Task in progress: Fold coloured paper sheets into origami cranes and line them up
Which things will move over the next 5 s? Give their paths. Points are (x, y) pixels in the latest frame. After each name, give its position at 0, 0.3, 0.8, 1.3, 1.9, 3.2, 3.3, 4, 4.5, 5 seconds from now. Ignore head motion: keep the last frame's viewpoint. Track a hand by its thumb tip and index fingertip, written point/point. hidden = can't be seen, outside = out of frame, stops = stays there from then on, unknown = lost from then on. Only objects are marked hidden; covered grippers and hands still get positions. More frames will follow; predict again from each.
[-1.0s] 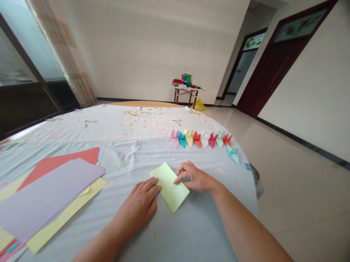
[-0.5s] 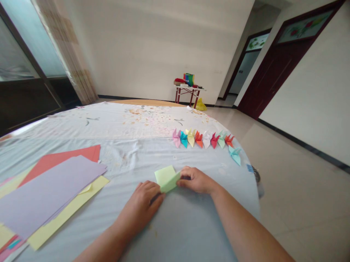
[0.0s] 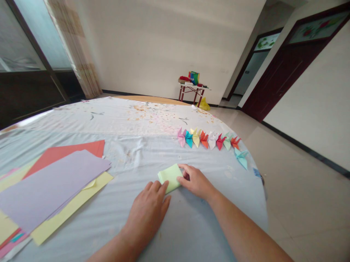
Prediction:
light green origami paper: (171, 178) (170, 178) (169, 179) (170, 179) (171, 178) (173, 177) (170, 176) (169, 183) (166, 180) (164, 180)
left hand: (168, 197)/(170, 185) (171, 200)/(170, 187) (170, 199)/(169, 187) (168, 188)/(168, 191) (168, 189)/(166, 185) (167, 190)/(168, 188) (167, 190)/(169, 192) (174, 201)/(176, 192) (174, 200)/(174, 185) (175, 202)/(176, 188)
right hand: (179, 179)/(176, 167) (178, 179)/(175, 167) (177, 179)/(175, 167) (177, 180)/(176, 167) (172, 187)/(179, 163) (180, 180)/(185, 153) (181, 180)/(180, 158) (189, 187)/(185, 187) (178, 176)/(177, 174) (176, 177)/(175, 174)

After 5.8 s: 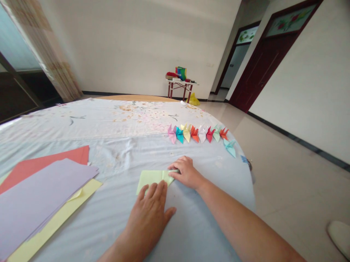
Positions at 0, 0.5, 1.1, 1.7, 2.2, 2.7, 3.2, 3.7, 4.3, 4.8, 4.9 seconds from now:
light green origami paper: (156, 179) (158, 179) (158, 177) (159, 176) (161, 175) (160, 175) (160, 175) (163, 176) (169, 183) stops
left hand: (171, 207)/(169, 187) (166, 203)/(169, 191) (167, 197)/(168, 193) (167, 190)/(166, 194) (166, 190)/(166, 193) (165, 193)/(174, 182) (168, 195)/(169, 187) (168, 189)/(167, 187) (159, 179)/(153, 176) (162, 188)/(161, 181) (162, 188)/(161, 180)
right hand: (169, 174)/(168, 171) (169, 174)/(169, 170) (168, 174)/(168, 170) (169, 174)/(168, 167) (173, 174)/(178, 155) (172, 175)/(175, 156) (175, 173)/(175, 166) (170, 184)/(172, 169) (171, 172)/(168, 169) (169, 176)/(167, 171) (169, 187)/(168, 176)

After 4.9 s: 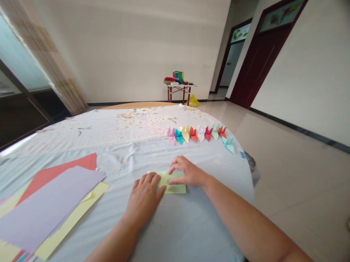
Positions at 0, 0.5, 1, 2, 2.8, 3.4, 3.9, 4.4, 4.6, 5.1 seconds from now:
light green origami paper: (169, 183) (168, 181) (165, 180) (163, 179) (165, 178) (166, 177) (168, 178) (167, 178) (167, 178) (164, 179)
left hand: (163, 187)/(162, 180) (163, 189)/(163, 180) (163, 189)/(164, 183) (161, 194)/(171, 186) (166, 188)/(168, 184) (167, 188)/(168, 185) (167, 188)/(168, 185) (166, 189)/(168, 185) (165, 190)/(167, 184) (156, 182)/(158, 178)
right hand: (169, 186)/(169, 176) (187, 191)/(176, 188) (179, 184)/(176, 183) (168, 178)/(171, 174) (167, 177)/(171, 173) (170, 182)/(175, 160) (183, 165)/(188, 151) (184, 172)/(185, 156) (178, 166)/(178, 160) (169, 184)/(169, 169)

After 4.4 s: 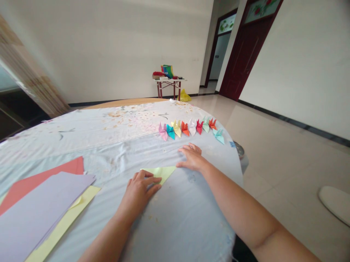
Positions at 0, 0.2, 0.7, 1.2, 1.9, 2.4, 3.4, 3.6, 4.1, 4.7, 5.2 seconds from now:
light green origami paper: (161, 174) (160, 174) (157, 176) (157, 163) (161, 168) (155, 166) (161, 173) (162, 175) (164, 171) (157, 180) (157, 179)
left hand: (159, 185)/(162, 180) (159, 186)/(161, 180) (149, 179)/(151, 175) (153, 173)/(148, 171) (156, 171)/(153, 166) (161, 172)/(156, 167) (154, 169)/(156, 162) (155, 171)/(157, 161) (150, 164)/(158, 163) (156, 169)/(156, 168) (156, 168)/(157, 168)
right hand: (177, 166)/(178, 151) (170, 162)/(170, 156) (163, 180)/(162, 165) (163, 171)/(165, 167) (164, 168)/(162, 171) (163, 168)/(163, 170) (164, 166)/(164, 160) (163, 173)/(159, 156) (165, 165)/(162, 165) (169, 170)/(157, 168) (163, 171)/(161, 169)

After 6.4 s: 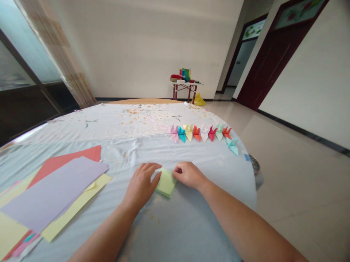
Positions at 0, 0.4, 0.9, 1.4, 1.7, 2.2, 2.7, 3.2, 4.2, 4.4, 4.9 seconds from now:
left hand: (161, 173)/(164, 167) (165, 184)/(170, 176) (167, 185)/(169, 177) (166, 186)/(168, 178) (167, 185)/(168, 179) (171, 194)/(168, 180) (164, 210)/(161, 192) (164, 185)/(164, 182) (168, 191)/(170, 181) stops
right hand: (174, 174)/(175, 177) (174, 175)/(174, 173) (173, 174)/(172, 174) (176, 176)/(168, 174) (186, 175)/(181, 178) (171, 176)/(161, 169) (171, 176)/(161, 169) (170, 176)/(161, 169) (178, 183)/(172, 176) (178, 181)/(172, 175) (178, 184)/(169, 174)

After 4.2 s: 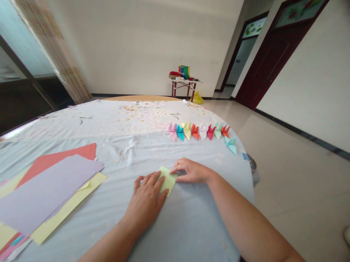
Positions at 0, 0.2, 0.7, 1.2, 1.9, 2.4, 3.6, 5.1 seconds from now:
left hand: (166, 190)/(168, 180) (166, 190)/(168, 179) (166, 190)/(167, 181) (167, 192)/(174, 177) (167, 196)/(171, 186) (168, 196)/(171, 188) (164, 188)/(166, 191) (162, 195)/(166, 201)
right hand: (176, 183)/(170, 175) (176, 181)/(170, 174) (176, 184)/(167, 173) (179, 179)/(173, 179) (172, 174)/(165, 168) (177, 182)/(171, 175) (171, 172)/(172, 173) (166, 172)/(169, 172)

